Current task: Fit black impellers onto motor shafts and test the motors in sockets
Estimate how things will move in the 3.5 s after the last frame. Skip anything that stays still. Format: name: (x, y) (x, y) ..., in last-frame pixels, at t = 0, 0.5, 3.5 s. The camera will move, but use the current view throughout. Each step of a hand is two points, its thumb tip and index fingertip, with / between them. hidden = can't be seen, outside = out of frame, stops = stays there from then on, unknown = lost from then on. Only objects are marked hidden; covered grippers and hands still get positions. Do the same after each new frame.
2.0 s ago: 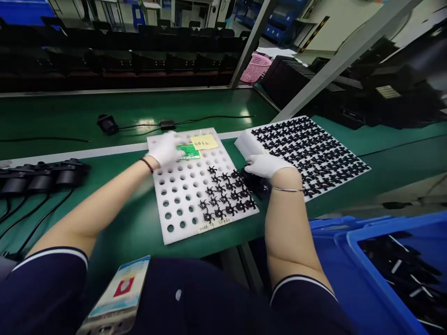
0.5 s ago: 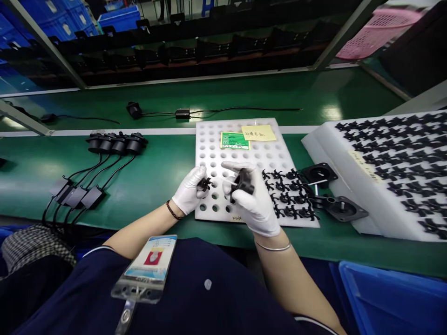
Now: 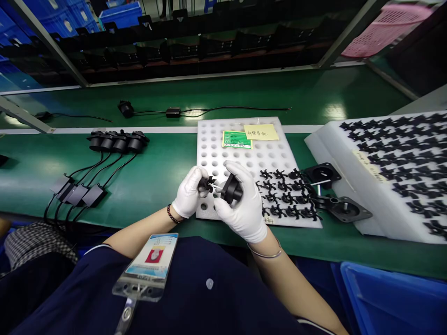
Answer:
black pump cover with shaft: (232, 189) hidden (233, 147)
left hand: (203, 165)/(204, 180) (218, 187)/(213, 177) unknown

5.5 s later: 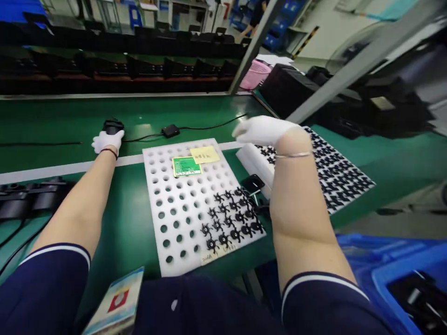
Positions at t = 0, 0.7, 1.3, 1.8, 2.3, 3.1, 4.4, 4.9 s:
black impeller rotor: hidden hidden (207, 233) (169, 209) (174, 218) (170, 221) (172, 238) (175, 248)
black pump cover with shaft: (252, 184) (251, 173) (284, 186) (256, 204) (209, 223) (212, 241) (194, 227) (195, 231)
left hand: (136, 125)/(130, 134) (197, 244)/(196, 245) (206, 242)/(204, 239) (171, 205)/(168, 203) (179, 221)/(168, 213) (167, 212)/(167, 210) (163, 242)/(149, 219) (167, 250)/(147, 250)
right hand: (229, 138)/(231, 135) (250, 170)/(252, 167) (287, 180)/(285, 177) (256, 195)/(252, 186) (220, 208)/(208, 188) (199, 253)/(203, 199) (204, 213)/(184, 201) (211, 209)/(184, 202)

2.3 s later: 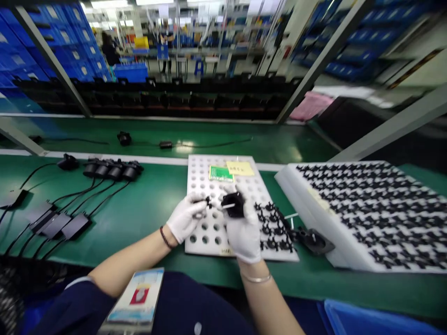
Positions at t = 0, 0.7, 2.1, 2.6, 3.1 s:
black pump cover with shaft: (233, 204) (234, 204) (220, 203) (220, 205) (224, 205)
left hand: (209, 202)/(201, 198) (203, 191)/(201, 193) (197, 206)/(194, 182) (199, 211)/(193, 190) (202, 216)/(202, 194)
right hand: (245, 198)/(237, 185) (222, 214)/(231, 187) (230, 197)/(216, 191) (236, 194)/(216, 192) (236, 195)/(220, 194)

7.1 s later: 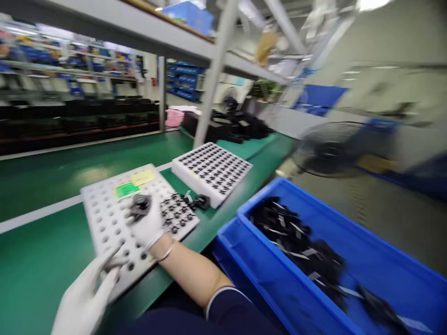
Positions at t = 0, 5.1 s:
black pump cover with shaft: (201, 201) (194, 177)
left hand: (114, 262)/(120, 242) (147, 235)/(146, 238)
right hand: (154, 188)/(143, 200) (197, 175)/(196, 176)

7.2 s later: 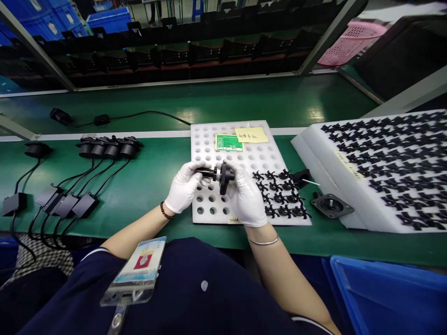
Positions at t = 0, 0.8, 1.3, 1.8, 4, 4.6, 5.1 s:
black pump cover with shaft: (226, 178) (227, 166) (181, 151) (117, 130) hidden hidden hidden
black motor with cable: (38, 150) (38, 150) (37, 150) outside (149, 105) (106, 102) (106, 102)
black impeller rotor: hidden hidden hidden hidden hidden (247, 184) (232, 161)
black pump cover with shaft: (300, 179) (300, 179) (300, 179) (300, 179) (300, 179) (341, 160) (354, 185)
left hand: (204, 173)/(205, 165) (133, 164)/(136, 153) (56, 148)/(42, 149) outside (158, 108)/(147, 100) (243, 189)/(239, 191) (234, 155)/(227, 158)
right hand: (240, 169)/(220, 159) (235, 150)/(226, 154) unknown

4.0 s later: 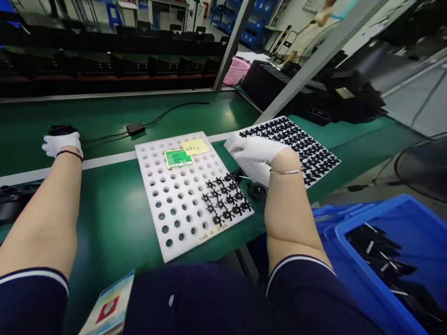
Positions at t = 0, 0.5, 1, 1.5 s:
black motor with cable: (63, 133) outside stops
black impeller rotor: hidden (203, 195) (186, 183) (170, 190)
black pump cover with shaft: (237, 176) (256, 159) (268, 178) (220, 182)
left hand: (82, 131)/(62, 122) (201, 202)/(198, 203) (185, 178)/(180, 180) (169, 183)/(169, 195)
right hand: (234, 155)/(226, 151) (239, 162)/(248, 158) (266, 173)/(268, 164) (232, 172)/(215, 162)

